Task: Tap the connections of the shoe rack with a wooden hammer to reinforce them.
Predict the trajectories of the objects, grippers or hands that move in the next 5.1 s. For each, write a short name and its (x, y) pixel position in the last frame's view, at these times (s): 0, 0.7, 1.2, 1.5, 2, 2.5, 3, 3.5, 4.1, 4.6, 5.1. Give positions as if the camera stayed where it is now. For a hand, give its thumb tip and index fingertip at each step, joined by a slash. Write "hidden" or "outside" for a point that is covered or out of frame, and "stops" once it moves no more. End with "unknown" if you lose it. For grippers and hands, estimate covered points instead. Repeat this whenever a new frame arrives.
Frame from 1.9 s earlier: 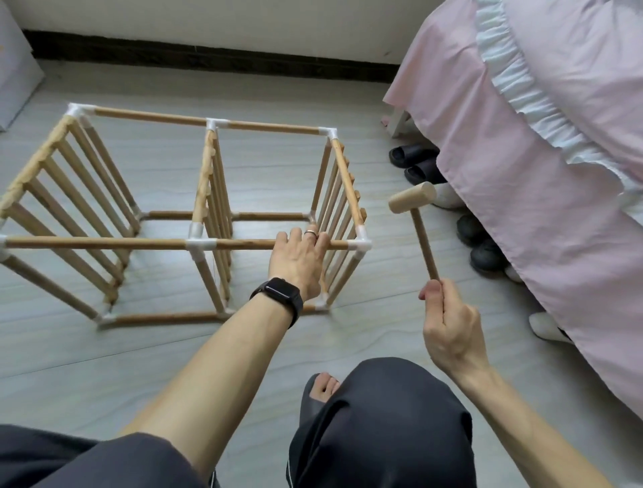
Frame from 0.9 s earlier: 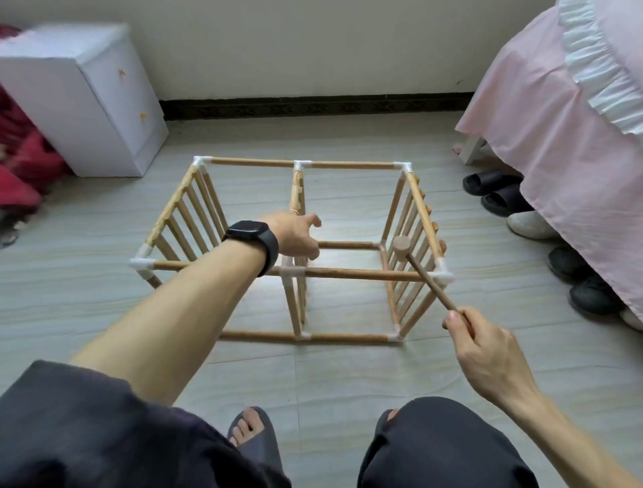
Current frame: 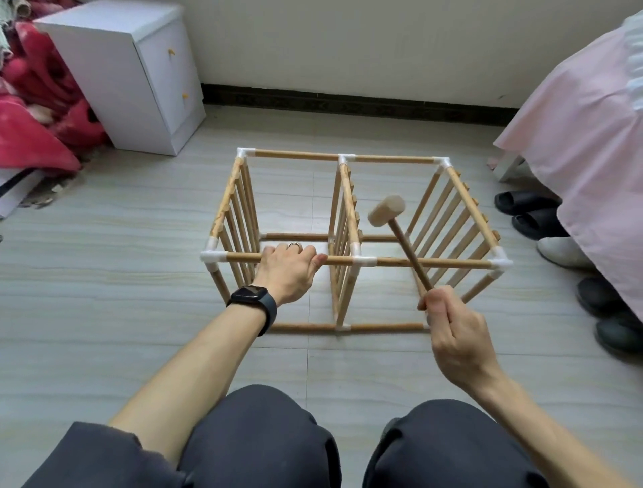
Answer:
wooden three-tier shoe rack: (347, 241) (347, 241) (347, 241) (347, 241) (347, 241) (347, 241) (347, 241) (347, 241) (381, 215) (419, 182) (380, 172)
small wooden mallet: (407, 252) (406, 257) (405, 266) (339, 257) (277, 255) (260, 237) (273, 245) (486, 226) (505, 263) (553, 191) (494, 24)
left hand: (320, 251)/(306, 261) (321, 251)/(305, 260) (343, 242)/(341, 238) (243, 248)/(216, 220) (245, 260)/(241, 265) (245, 261)/(240, 265) (236, 259)/(231, 266) (286, 229)/(287, 194) (457, 256)/(422, 262) (473, 163)/(413, 200) (329, 123)/(324, 162)
right hand: (434, 291)/(422, 312) (415, 295)/(414, 321) (421, 292)/(422, 317) (360, 282)/(364, 304) (302, 272)/(313, 287) (284, 260)/(301, 277) (299, 266)/(317, 283) (478, 254)/(458, 271) (499, 277)/(480, 284) (538, 215)/(517, 228) (471, 90)/(457, 112)

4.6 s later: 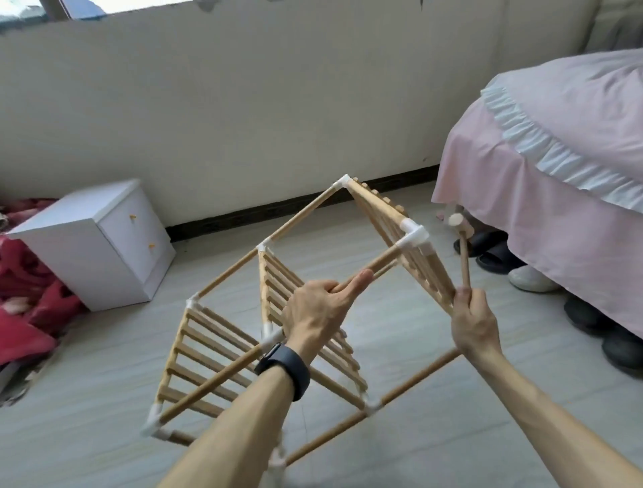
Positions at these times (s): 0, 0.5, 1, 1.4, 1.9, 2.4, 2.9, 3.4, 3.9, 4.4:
wooden three-tier shoe rack: (306, 327) (273, 335) (253, 354) (252, 361) stops
small wooden mallet: (464, 258) (329, 182) (224, 251) (180, 333) (178, 331) (161, 302) (164, 258) (161, 307) (176, 338) (161, 317)
left hand: (369, 273)/(340, 312) (235, 279)/(236, 317) (202, 352)/(206, 382) (200, 350)/(202, 382) (201, 350)/(202, 382) (200, 349)/(204, 379) (200, 349)/(204, 379) (201, 348)/(202, 378) (201, 348)/(203, 378) (195, 347)/(198, 377)
right hand: (462, 283)/(452, 297) (334, 228)/(333, 244) (254, 280)/(267, 295) (222, 330)/(236, 340) (214, 341)/(228, 343) (203, 334)/(214, 338) (214, 306)/(217, 309) (205, 326)/(218, 328) (214, 340)/(228, 347) (210, 336)/(206, 332)

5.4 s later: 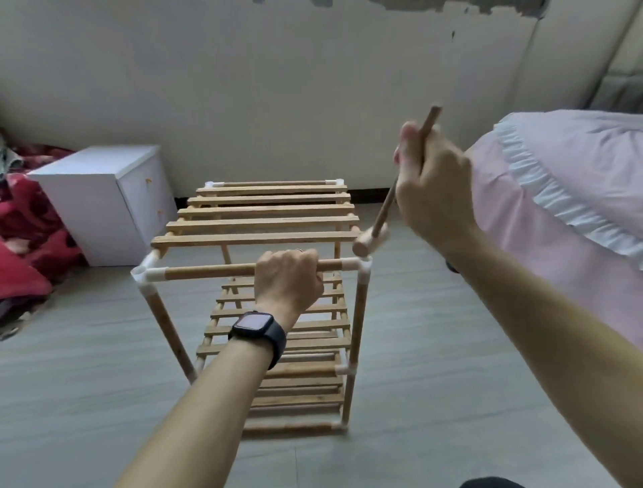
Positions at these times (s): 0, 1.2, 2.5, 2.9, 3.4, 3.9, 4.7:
wooden three-tier shoe rack: (276, 307) (272, 307) (288, 313) (290, 310) (301, 305) (312, 301) (332, 315)
small wooden mallet: (395, 191) (399, 157) (198, 177) (242, 216) (347, 302) (433, 244) (410, 256)
left hand: (315, 254)/(308, 271) (313, 257)/(308, 273) (240, 312)/(250, 315) (241, 315)/(253, 315) (233, 252)/(242, 218) (306, 288)/(313, 248) (279, 296)/(283, 289)
right hand: (413, 123)/(401, 152) (379, 117)/(393, 144) (166, 103)/(188, 144) (221, 155)/(233, 188) (288, 285)/(291, 271) (395, 227)/(394, 238) (354, 234)/(371, 240)

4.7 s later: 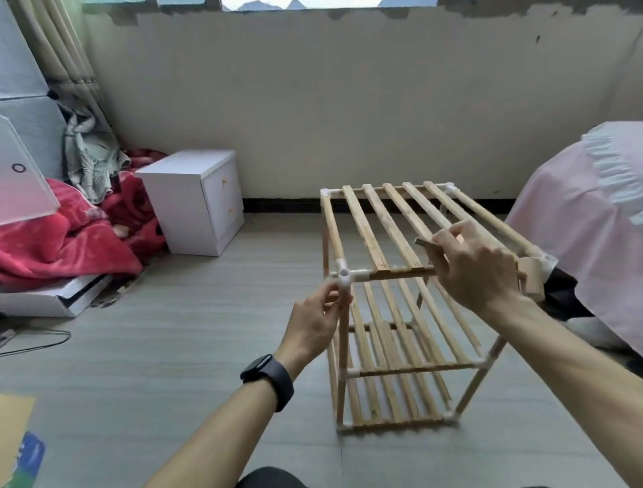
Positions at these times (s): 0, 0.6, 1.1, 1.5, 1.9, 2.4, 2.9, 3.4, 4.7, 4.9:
wooden three-tier shoe rack: (400, 317) (411, 309) (416, 309) (413, 308) (408, 308) (407, 307) (407, 308) (407, 307) (395, 296) (395, 296)
small wooden mallet: (487, 267) (420, 287) (433, 275) (414, 268) (413, 289) (412, 275) (414, 248) (434, 219) (383, 193) (371, 204)
left hand: (350, 292)/(352, 287) (373, 286)/(371, 278) (374, 286)/(370, 286) stops
right hand: (429, 240)/(444, 248) (491, 336)/(421, 293) (450, 283)/(440, 281) (430, 280)/(421, 263) (430, 297)/(414, 280) (432, 283)/(427, 292) (434, 274)/(424, 268) (440, 248)/(431, 236) (368, 161)/(378, 186) (357, 173)/(370, 198)

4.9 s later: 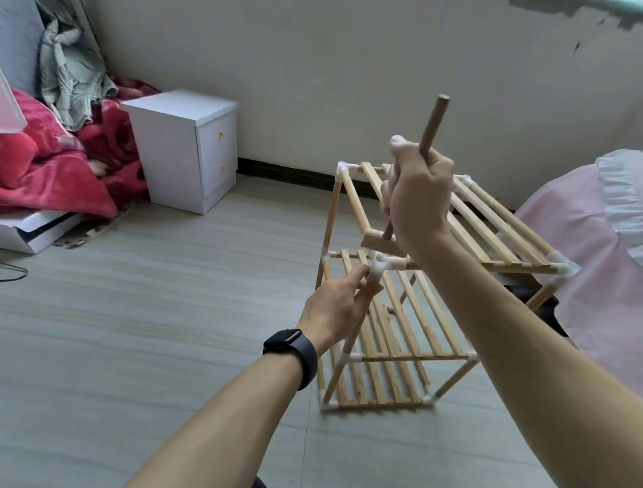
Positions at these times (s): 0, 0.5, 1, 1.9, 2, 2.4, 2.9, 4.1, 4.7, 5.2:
wooden three-tier shoe rack: (400, 294) (413, 295) (421, 301) (430, 314) (428, 313) (416, 312) (407, 307) stops
small wooden mallet: (405, 188) (474, 278) (452, 309) (584, 337) (547, 306) (454, 260) (415, 256) (409, 267) (466, 202) (401, 272)
left hand: (378, 281)/(375, 277) (345, 248)/(358, 213) (363, 247)/(366, 237) (373, 273)/(352, 253) (368, 271)/(364, 282) (355, 280)/(352, 278) stops
right hand: (395, 148)/(407, 181) (399, 235)/(416, 236) (376, 271)/(410, 252) (606, 276)/(559, 288) (591, 250)/(535, 272) (495, 248)/(453, 250) (484, 249)/(424, 249) (436, 294)/(426, 286) (479, 266)/(465, 254) (432, 305)/(420, 301)

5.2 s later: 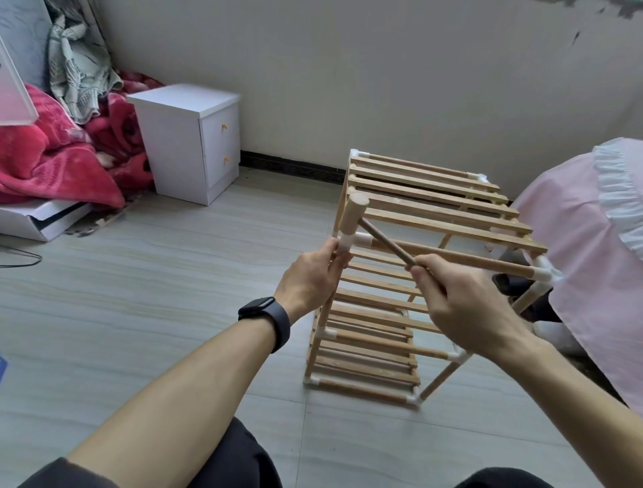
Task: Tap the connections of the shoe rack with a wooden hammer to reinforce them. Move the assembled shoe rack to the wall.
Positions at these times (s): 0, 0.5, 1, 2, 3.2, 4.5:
wooden three-tier shoe rack: (397, 282) (399, 281) (399, 281) (399, 281) (416, 272) (430, 274)
small wooden mallet: (388, 242) (392, 240) (451, 174) (398, 154) (589, 334) (567, 445)
left hand: (346, 250)/(343, 253) (347, 251)/(344, 254) (347, 251)/(346, 255) (347, 253)/(346, 255) (470, 271)/(457, 251) (461, 256)/(460, 242)
right hand: (415, 271)/(405, 269) (416, 264)/(408, 269) (459, 238)/(447, 230) (420, 185)/(409, 192) (555, 380)/(552, 368) (540, 258)/(510, 268)

